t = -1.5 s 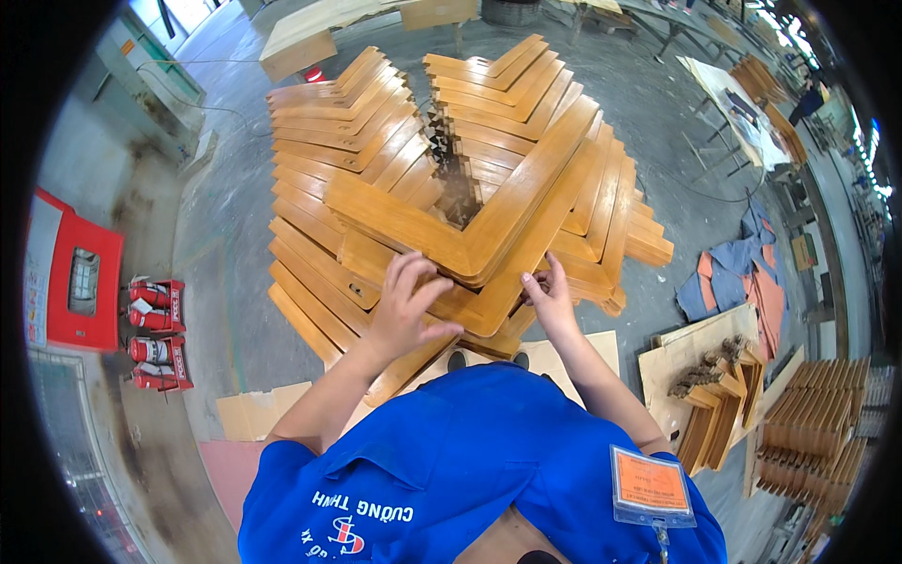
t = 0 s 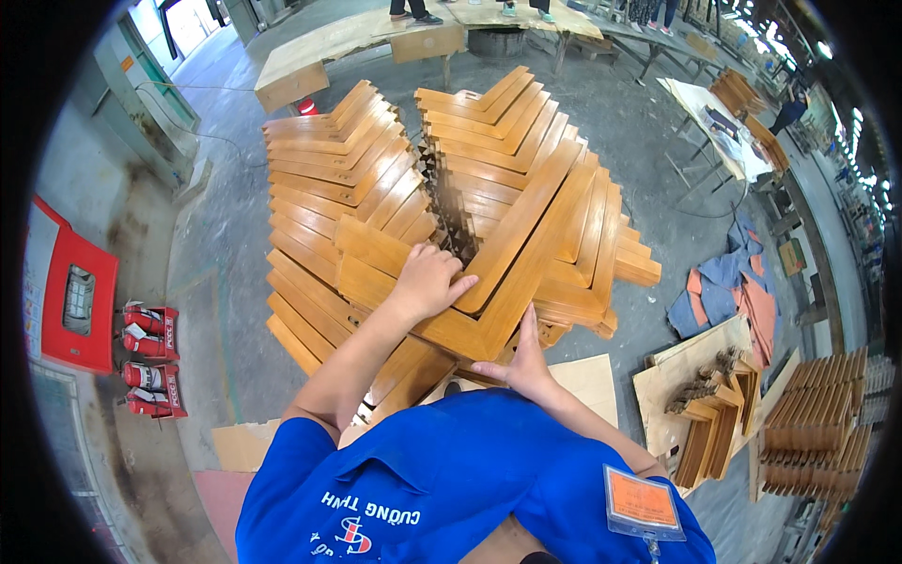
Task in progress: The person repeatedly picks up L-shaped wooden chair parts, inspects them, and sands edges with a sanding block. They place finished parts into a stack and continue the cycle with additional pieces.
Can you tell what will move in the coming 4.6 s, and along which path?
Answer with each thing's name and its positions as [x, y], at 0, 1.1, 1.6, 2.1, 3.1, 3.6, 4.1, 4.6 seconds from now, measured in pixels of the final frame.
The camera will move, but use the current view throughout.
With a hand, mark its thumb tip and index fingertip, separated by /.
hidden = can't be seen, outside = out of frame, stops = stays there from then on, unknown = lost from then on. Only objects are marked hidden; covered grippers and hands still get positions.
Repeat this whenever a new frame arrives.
left hand: [468, 281]/[451, 270] [472, 271]/[461, 277] [468, 278]/[456, 280] [533, 274]/[537, 256] [688, 504]/[683, 508] [718, 521]/[712, 525] [717, 520]/[717, 516] [708, 471]/[711, 461]
right hand: [476, 366]/[531, 299] [543, 213]/[550, 183] [532, 389]/[531, 354] [547, 508]/[545, 502] outside outside [719, 555]/[715, 545] [731, 497]/[725, 484]

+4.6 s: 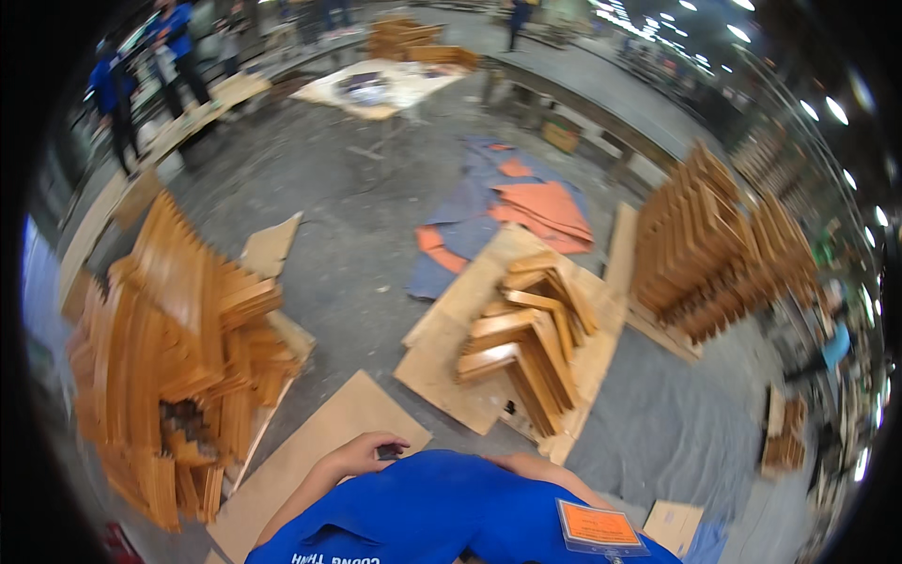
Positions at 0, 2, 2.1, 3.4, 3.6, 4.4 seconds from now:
left hand: [399, 467]/[408, 449] [399, 165]/[395, 169] [400, 168]/[395, 171] [536, 162]/[535, 166] [553, 179]/[553, 186] [555, 240]/[556, 255]
right hand: [491, 478]/[475, 462] [465, 299]/[466, 312] [466, 298]/[467, 312] [484, 205]/[473, 212] [483, 216]/[475, 225] [511, 236]/[503, 241]

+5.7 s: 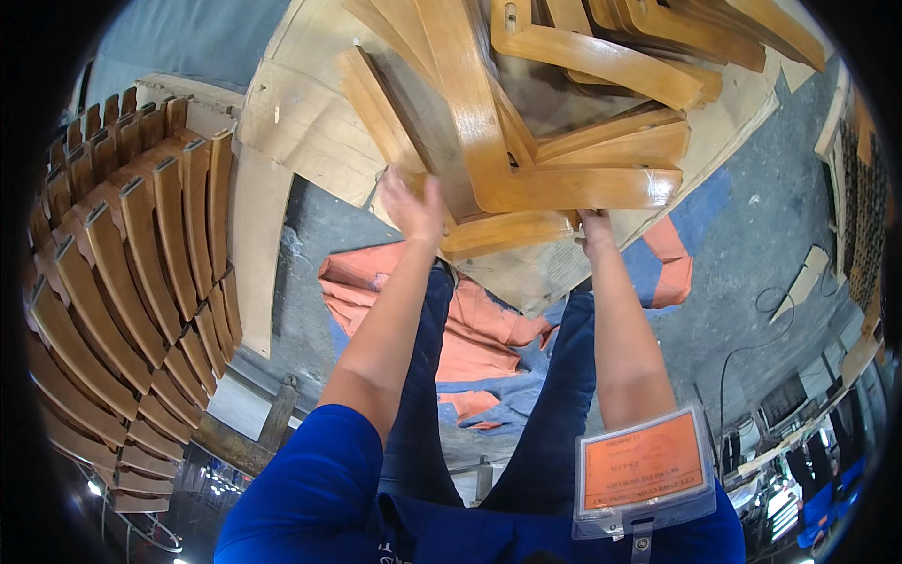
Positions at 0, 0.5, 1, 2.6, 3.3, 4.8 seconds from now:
pair of L-shaped wooden chair parts: [454, 235] [433, 241] [445, 278] outside outside [695, 500]
left hand: [441, 176]/[397, 166] [367, 181]/[403, 182] [353, 213]/[408, 196] outside outside [722, 512]/[720, 500]
right hand: [571, 198]/[590, 198] [524, 283]/[550, 249] [494, 390]/[511, 359] outside outside [600, 557]/[596, 545]

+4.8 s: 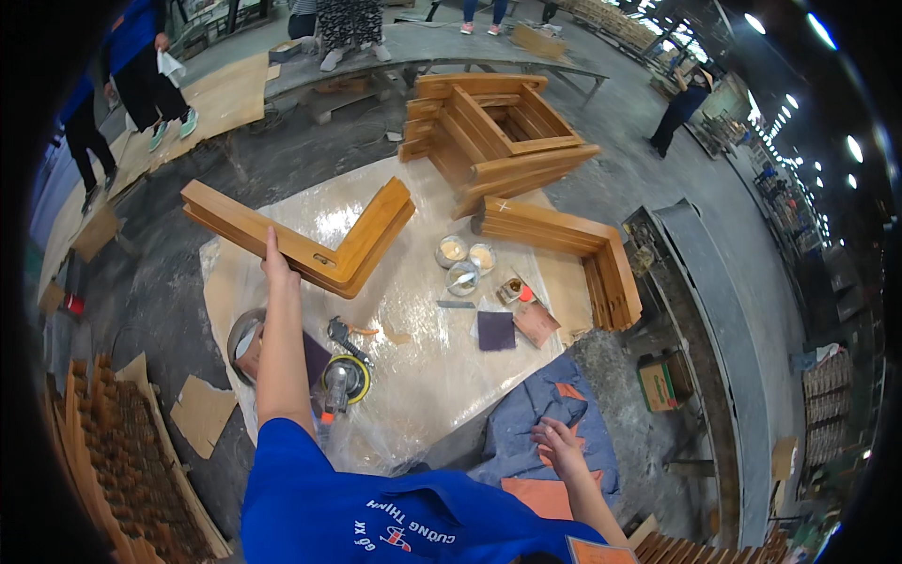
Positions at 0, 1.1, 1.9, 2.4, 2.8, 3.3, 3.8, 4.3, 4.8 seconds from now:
pair of L-shaped wooden chair parts: [335, 268] [395, 255] stops
left hand: [270, 229]/[279, 235] [411, 197]/[393, 183] outside outside outside outside outside outside outside
right hand: [548, 427]/[543, 419] [529, 503]/[530, 497] outside outside outside outside outside outside outside

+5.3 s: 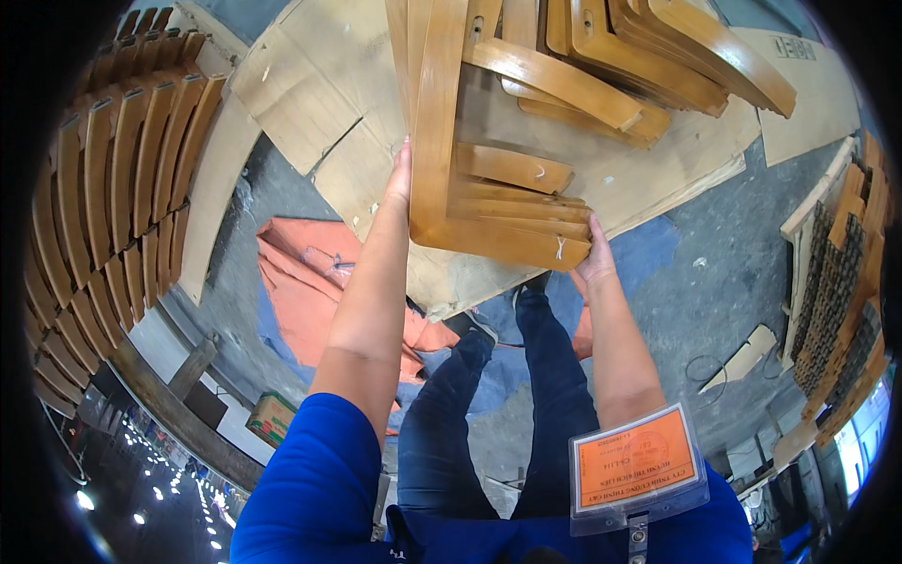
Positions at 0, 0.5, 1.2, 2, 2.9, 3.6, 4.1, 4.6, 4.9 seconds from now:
stack of L-shaped wooden chair parts: [448, 209] [437, 217] [423, 472] outside outside outside outside outside [589, 563]
L-shaped wooden part with chalk mark: [431, 227] [420, 232] [402, 512] outside outside outside outside outside outside
left hand: [405, 138]/[418, 146] [409, 148]/[423, 147] [402, 400]/[426, 398] outside outside outside outside outside/[600, 563] outside/[600, 562]
right hand: [597, 210]/[576, 209] [592, 224]/[577, 217] [602, 461]/[608, 420] outside outside outside outside outside outside/[541, 562]

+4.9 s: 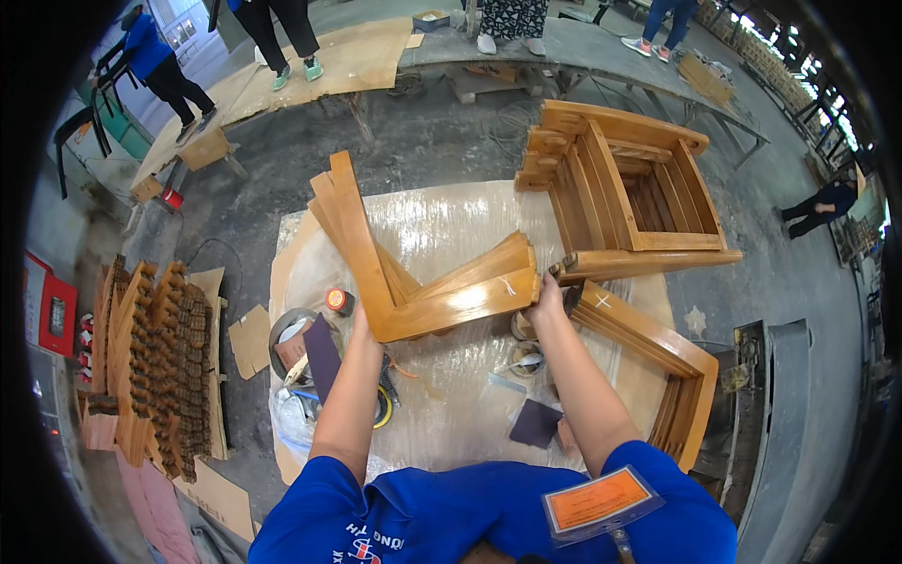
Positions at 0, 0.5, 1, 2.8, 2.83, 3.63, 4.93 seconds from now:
stack of L-shaped wooden chair parts: [397, 310] [405, 305] [400, 298] [420, 324] [420, 324] hidden hidden
L-shaped wooden part with chalk mark: [388, 323] [396, 316] [475, 262] [693, 379] [693, 379] hidden hidden
left hand: [371, 272]/[387, 268] [375, 268]/[392, 265] [349, 283]/[365, 290] [391, 404]/[394, 394] [397, 413]/[399, 402] outside outside
right hand: [546, 271]/[524, 268] [458, 312]/[433, 287] [507, 376]/[523, 312] [723, 351]/[732, 334] [707, 348]/[717, 329] [361, 550]/[334, 541] outside/[327, 555]

